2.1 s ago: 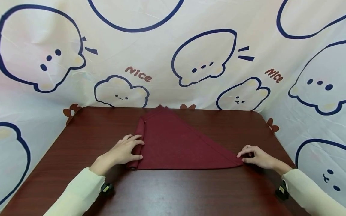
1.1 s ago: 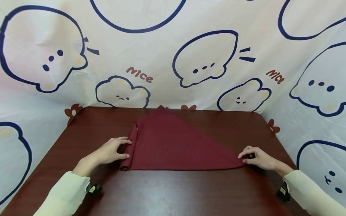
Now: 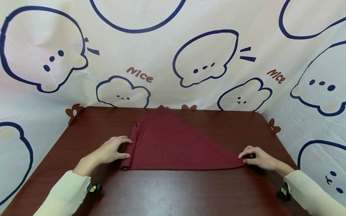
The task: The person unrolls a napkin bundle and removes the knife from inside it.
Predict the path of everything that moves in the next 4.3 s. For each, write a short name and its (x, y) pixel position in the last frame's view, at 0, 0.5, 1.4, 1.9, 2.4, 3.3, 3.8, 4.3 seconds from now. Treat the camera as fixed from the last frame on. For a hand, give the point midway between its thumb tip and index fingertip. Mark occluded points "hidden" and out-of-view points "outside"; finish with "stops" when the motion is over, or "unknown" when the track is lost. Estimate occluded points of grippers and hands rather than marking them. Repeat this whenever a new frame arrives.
wooden knife: hidden hidden (132, 129) (131, 130) (131, 129) (121, 139) stops
left hand: (128, 149) (137, 153) (125, 153) (126, 153) (134, 156) (118, 155) stops

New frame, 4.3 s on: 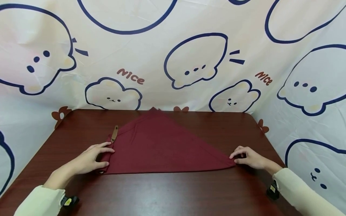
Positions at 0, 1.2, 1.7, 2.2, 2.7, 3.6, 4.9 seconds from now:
wooden knife: (112, 142) (109, 142) (102, 146) stops
left hand: (109, 158) (105, 158) (97, 157) (97, 157) (97, 157) (101, 159) (97, 161)

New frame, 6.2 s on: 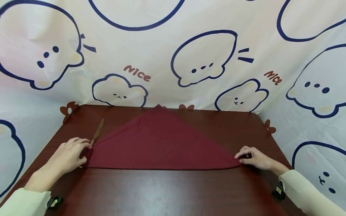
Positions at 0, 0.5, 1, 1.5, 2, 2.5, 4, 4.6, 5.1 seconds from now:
wooden knife: (92, 142) (92, 143) (92, 143) (91, 144) (90, 143) (90, 143) (84, 142) stops
left hand: (85, 153) (83, 153) (88, 158) (86, 157) (87, 157) (84, 156) (74, 153) (74, 156) (64, 158)

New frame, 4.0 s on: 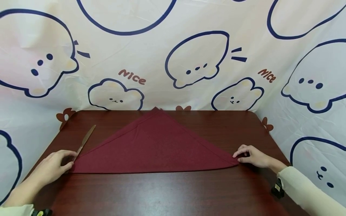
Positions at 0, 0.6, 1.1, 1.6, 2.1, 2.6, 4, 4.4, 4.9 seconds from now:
wooden knife: (81, 148) (81, 147) (81, 148) (81, 148) (81, 148) (81, 148) (80, 149) (80, 143) (89, 140)
left hand: (71, 159) (72, 162) (61, 164) (72, 156) (71, 159) (73, 158) (72, 156) (74, 153) (83, 150)

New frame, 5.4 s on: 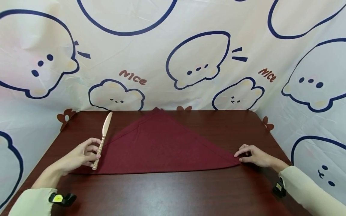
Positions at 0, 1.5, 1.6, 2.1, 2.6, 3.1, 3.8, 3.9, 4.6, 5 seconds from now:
wooden knife: (103, 140) (151, 132) (154, 131) (167, 127) (180, 127) (192, 127) (206, 127) (206, 126) (209, 127) (209, 127)
left hand: (98, 149) (147, 140) (151, 138) (165, 133) (179, 133) (191, 134) (204, 132) (204, 131) (207, 132) (208, 132)

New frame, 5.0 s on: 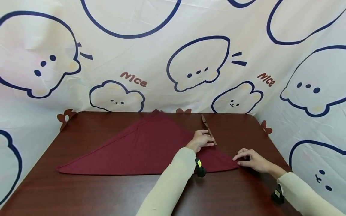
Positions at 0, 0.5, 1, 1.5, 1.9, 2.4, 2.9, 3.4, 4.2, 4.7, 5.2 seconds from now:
left hand: (207, 134) (209, 136) (211, 136) (211, 136) (211, 136) (210, 136) (210, 136) (209, 138) (197, 143) (192, 147) (181, 150)

